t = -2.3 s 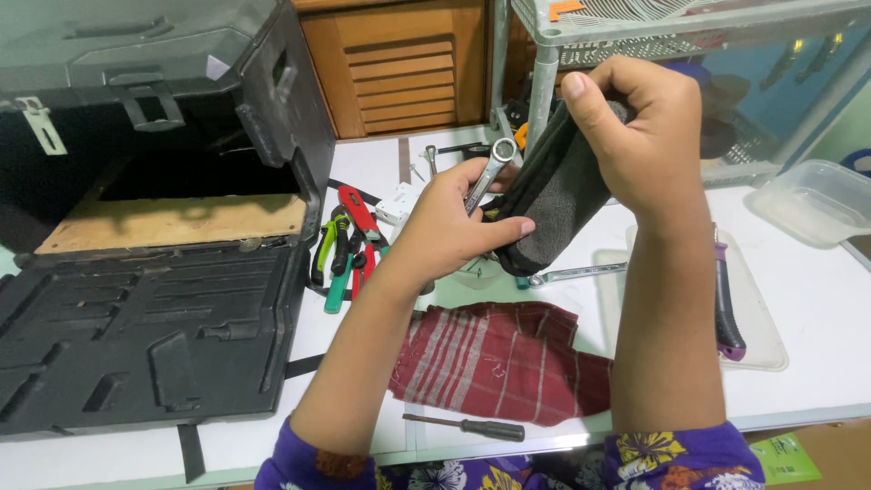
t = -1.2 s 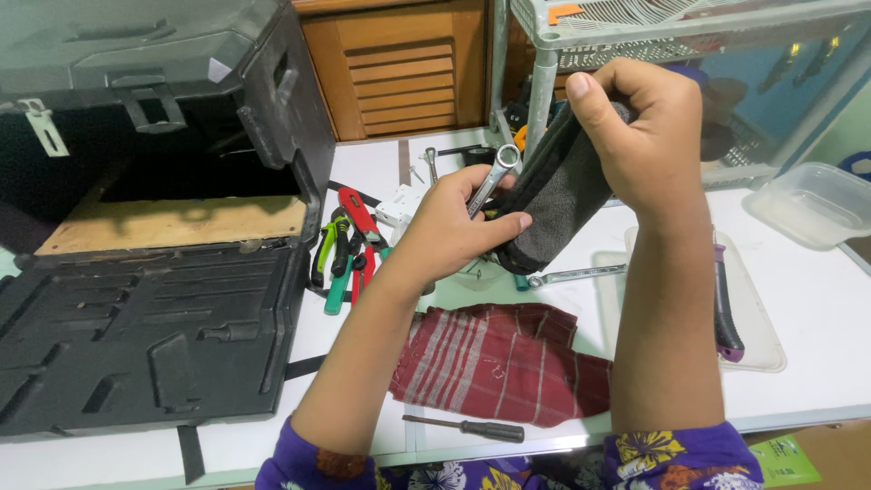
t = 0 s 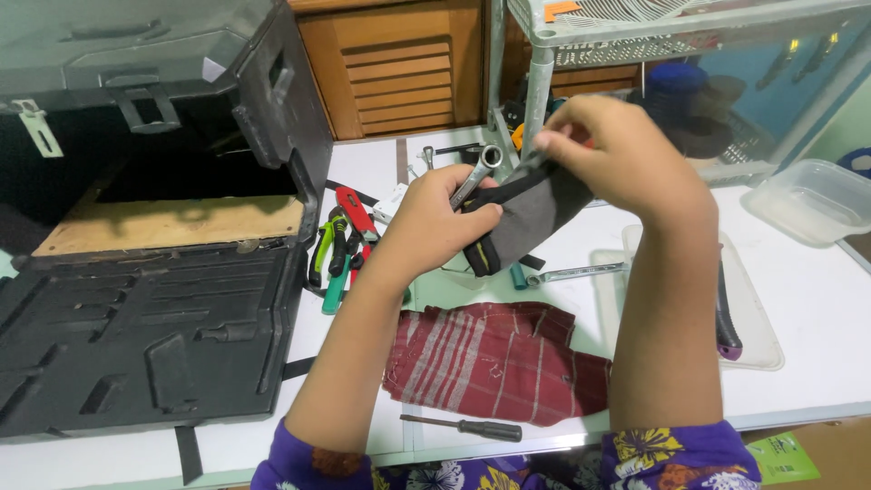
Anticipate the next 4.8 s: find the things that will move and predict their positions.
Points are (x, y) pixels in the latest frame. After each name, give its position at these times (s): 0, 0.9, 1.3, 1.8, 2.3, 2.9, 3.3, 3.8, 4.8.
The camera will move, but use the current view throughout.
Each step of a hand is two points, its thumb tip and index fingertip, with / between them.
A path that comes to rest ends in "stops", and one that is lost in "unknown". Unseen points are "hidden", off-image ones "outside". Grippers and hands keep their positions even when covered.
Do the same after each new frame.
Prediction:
silver combination wrench: (464, 191) (472, 201) (440, 176) (455, 160) (467, 189) (482, 199) (483, 232) (481, 250) (477, 252)
black and gray fabric tool pouch: (531, 211) (535, 249) (545, 229) (557, 191) (539, 174) (513, 166) (514, 169) (522, 181) (524, 210)
left hand: (497, 212)/(490, 194) (489, 234)/(491, 210) (469, 174)/(470, 165) (461, 167)/(473, 180) (480, 187)/(486, 211) (484, 200)/(488, 222) (494, 207)/(501, 215) (498, 229)/(477, 241) (485, 209)/(477, 180)
right hand: (536, 144)/(553, 133) (499, 260)/(496, 212) (517, 222)/(529, 196) (533, 178)/(555, 157) (516, 148)/(529, 129) (483, 207)/(508, 156) (492, 195)/(514, 158) (496, 203)/(514, 170) (482, 190)/(508, 168)

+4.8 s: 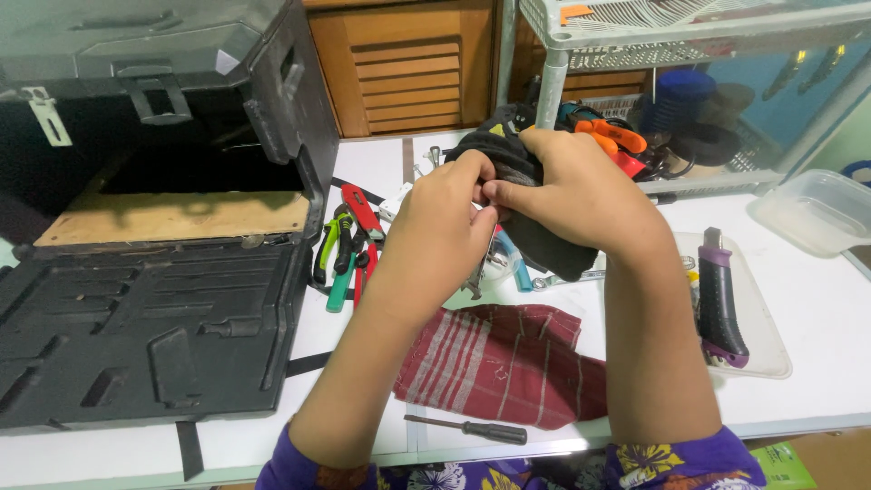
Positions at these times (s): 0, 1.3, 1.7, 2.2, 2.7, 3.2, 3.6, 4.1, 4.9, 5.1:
silver combination wrench: (483, 252) (467, 216) (452, 192) (462, 195) (462, 186) (479, 181) (485, 178) (500, 174) (575, 182) (606, 188)
black and gray fabric tool pouch: (531, 211) (523, 246) (535, 250) (543, 255) (544, 255) (568, 249) (581, 243) (602, 234) (725, 199) (762, 187)
left hand: (492, 209)/(485, 180) (443, 169)/(437, 124) (412, 141)/(405, 106) (429, 142)/(421, 107) (418, 137)/(408, 103) (421, 134)/(411, 104) (429, 138)/(416, 106) (434, 137)/(428, 110) (522, 164)/(517, 158) (573, 196)/(569, 186)
right hand: (489, 190)/(515, 169) (491, 265)/(485, 221) (503, 255)/(500, 227) (502, 260)/(506, 224) (501, 272)/(505, 231) (529, 249)/(523, 208) (540, 237)/(545, 211) (563, 230)/(571, 196) (704, 179)/(704, 161) (744, 167)/(740, 156)

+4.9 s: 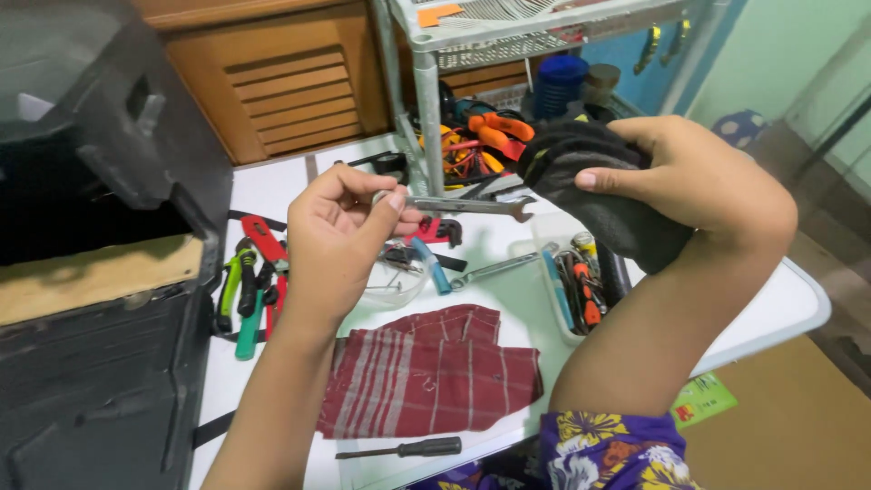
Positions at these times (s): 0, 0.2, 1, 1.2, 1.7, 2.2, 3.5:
silver combination wrench: (456, 206) (490, 206) (614, 269) (617, 275) (614, 309) (616, 312) (594, 313)
black and gray fabric tool pouch: (606, 197) (636, 181) (659, 200) (622, 215) (551, 240) (552, 246) (396, 272)
left hand: (398, 195)/(394, 188) (460, 218)/(455, 208) (616, 333)/(639, 313) (615, 342)/(644, 324) (620, 346)/(613, 313) (614, 353)/(609, 308) (410, 303)/(401, 273)
right hand: (582, 182)/(583, 161) (616, 164)/(614, 152) (638, 182)/(655, 172) (601, 202)/(610, 183) (532, 230)/(544, 217) (531, 230)/(541, 223) (396, 300)/(414, 271)

